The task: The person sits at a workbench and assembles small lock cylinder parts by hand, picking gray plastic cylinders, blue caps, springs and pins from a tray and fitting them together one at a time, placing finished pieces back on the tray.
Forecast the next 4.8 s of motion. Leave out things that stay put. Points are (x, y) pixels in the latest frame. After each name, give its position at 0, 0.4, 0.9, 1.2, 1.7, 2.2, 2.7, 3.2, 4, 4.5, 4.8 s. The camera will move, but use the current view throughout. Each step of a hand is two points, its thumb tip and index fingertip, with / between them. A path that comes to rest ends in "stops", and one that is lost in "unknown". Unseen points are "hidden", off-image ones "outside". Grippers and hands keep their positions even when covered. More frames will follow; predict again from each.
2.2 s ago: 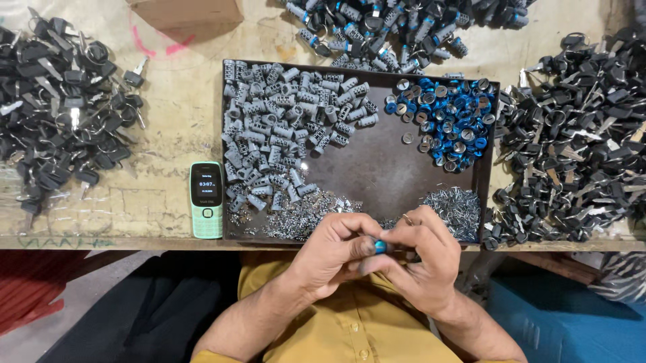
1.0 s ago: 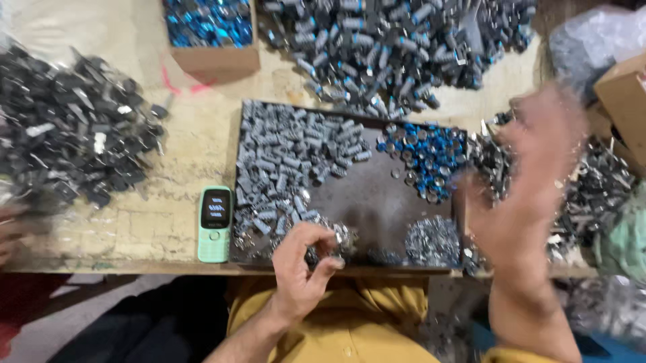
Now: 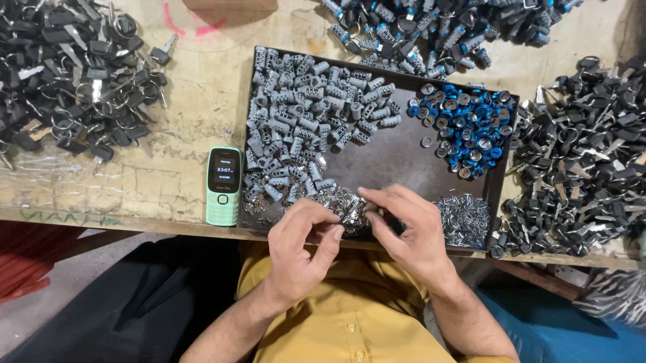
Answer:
tiny metal lock insert: hidden (368, 253) (389, 260) (391, 260) (361, 235) (369, 233) (365, 229) (362, 230) (398, 244) (393, 238) (393, 237)
left hand: (342, 227)/(334, 219) (366, 260)/(365, 255) (385, 268)/(382, 259) (386, 266)/(382, 258) (358, 237)/(352, 236) (366, 235)/(362, 234) (362, 231)/(356, 230) (361, 232)/(353, 231) (391, 243)/(389, 242) (391, 241)/(386, 240) (388, 238)/(385, 234)
right hand: (372, 215)/(363, 192) (375, 259)/(375, 254) (390, 266)/(399, 260) (389, 266)/(399, 257) (412, 236)/(402, 228) (424, 204)/(427, 195) (404, 178)/(406, 170) (410, 175)/(416, 169) (406, 246)/(406, 242) (405, 244)/(403, 238) (404, 238)/(405, 225)

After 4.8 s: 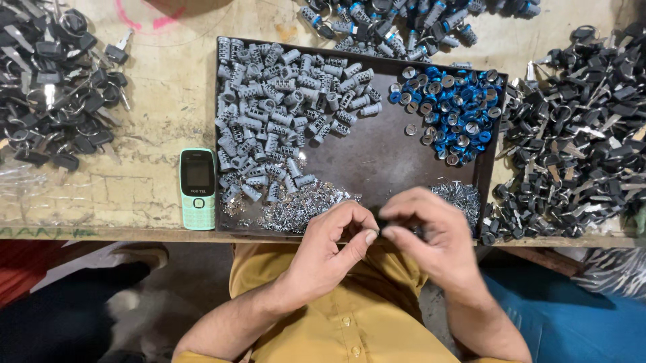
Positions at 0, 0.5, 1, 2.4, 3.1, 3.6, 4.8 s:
gray lock cylinder: hidden hidden hidden hidden hidden (323, 119) (370, 205)
tiny metal lock insert: (376, 232) (368, 233) (369, 237) (380, 235) (364, 221) (327, 199) (362, 206)
left hand: (372, 234)/(368, 229) (364, 235)/(362, 234) (367, 237)/(362, 238) (374, 231)/(375, 234) (360, 220)/(358, 221) (326, 199)/(322, 202) (358, 207)/(352, 209)
right hand: (389, 233)/(389, 218) (469, 218)/(472, 212) (466, 217)/(467, 206) (385, 237)/(396, 233) (376, 220)/(383, 208) (329, 130)/(321, 111) (366, 204)/(381, 192)

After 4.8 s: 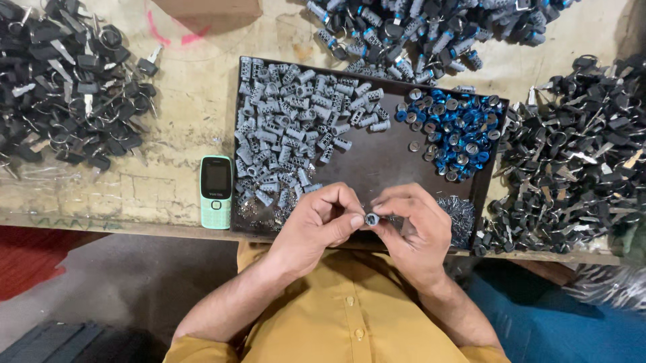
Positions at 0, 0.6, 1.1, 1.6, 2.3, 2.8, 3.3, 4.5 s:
gray lock cylinder: (371, 219) (368, 227) (369, 213) (332, 234) (356, 219) (352, 219) stops
blue metal cap: hidden hidden hidden (380, 189) (366, 218) (365, 219) (363, 220) (358, 216)
black-headed keys on a ring: hidden hidden hidden hidden hidden hidden (540, 185) (387, 229)
left hand: (360, 220)/(355, 221) (364, 228)/(349, 226) (359, 223)/(361, 215) (363, 225)/(357, 219) (365, 228)/(358, 221) (373, 231)/(377, 221) (363, 225)/(367, 214) (352, 217)/(362, 204)
right hand: (368, 217)/(382, 208) (376, 220)/(378, 219) (357, 224)/(376, 214) (386, 197)/(382, 181) (374, 225)/(372, 210) (367, 240)/(381, 219) (529, 174)/(541, 170) (396, 223)/(400, 217)

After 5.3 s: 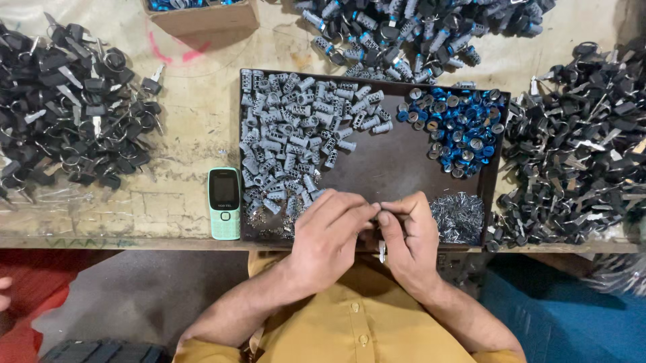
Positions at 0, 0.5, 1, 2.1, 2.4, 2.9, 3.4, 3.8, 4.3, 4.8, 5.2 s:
gray lock cylinder: (363, 189) (366, 174) (366, 163) stops
blue metal cap: (374, 189) (378, 174) (375, 159) stops
black-headed keys on a ring: (385, 240) (396, 177) (396, 151) stops
tiny metal lock insert: hidden hidden hidden (353, 257) (369, 256) (369, 240) (377, 231) (381, 236) (379, 232) stops
left hand: (363, 222)/(374, 205) (348, 206)/(345, 178) (293, 214)/(290, 209) (348, 258)/(346, 255) (363, 262)/(361, 256) (363, 243)/(356, 240) (373, 235)/(368, 235) stops
right hand: (384, 214)/(388, 208) (387, 186)/(387, 161) (348, 220)/(339, 207) (358, 260)/(360, 255) (370, 262)/(377, 257) (413, 204)/(411, 197) (408, 217)/(412, 210) (385, 239)/(392, 232) (386, 234)/(389, 228) (411, 219)/(414, 206) (466, 227)/(469, 219)

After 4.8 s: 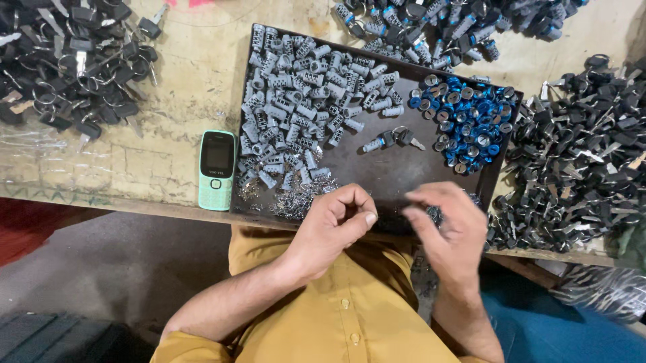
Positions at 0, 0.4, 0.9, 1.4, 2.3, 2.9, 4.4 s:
tiny metal lock insert: (376, 216) (372, 218) (376, 227) (393, 227) (399, 231) (360, 211) (359, 207)
left hand: (372, 217)/(368, 221) (371, 220)/(367, 222) (372, 229)/(368, 231) (389, 220)/(387, 225) (394, 229)/(391, 229) (358, 208)/(354, 209) (357, 206)/(354, 207)
right hand: (410, 209)/(415, 195) (461, 224)/(466, 216) (487, 213)/(487, 217) (396, 229)/(407, 227) (397, 231)/(412, 227) (425, 230)/(419, 215) (444, 246)/(423, 234)

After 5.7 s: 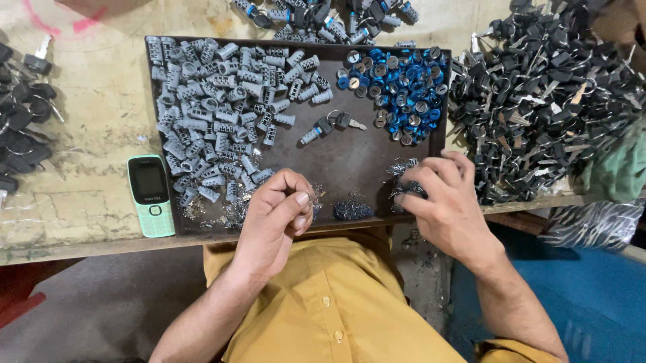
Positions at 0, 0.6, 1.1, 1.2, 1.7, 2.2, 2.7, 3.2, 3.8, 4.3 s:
right hand: (420, 205)/(399, 200) (413, 193)/(392, 179) (412, 210)/(389, 199) (419, 204)/(399, 201) (433, 180)/(415, 174) (434, 179)/(417, 159) (430, 204)/(425, 188) (424, 207)/(423, 184) (420, 185)/(410, 170) (432, 200)/(429, 179)

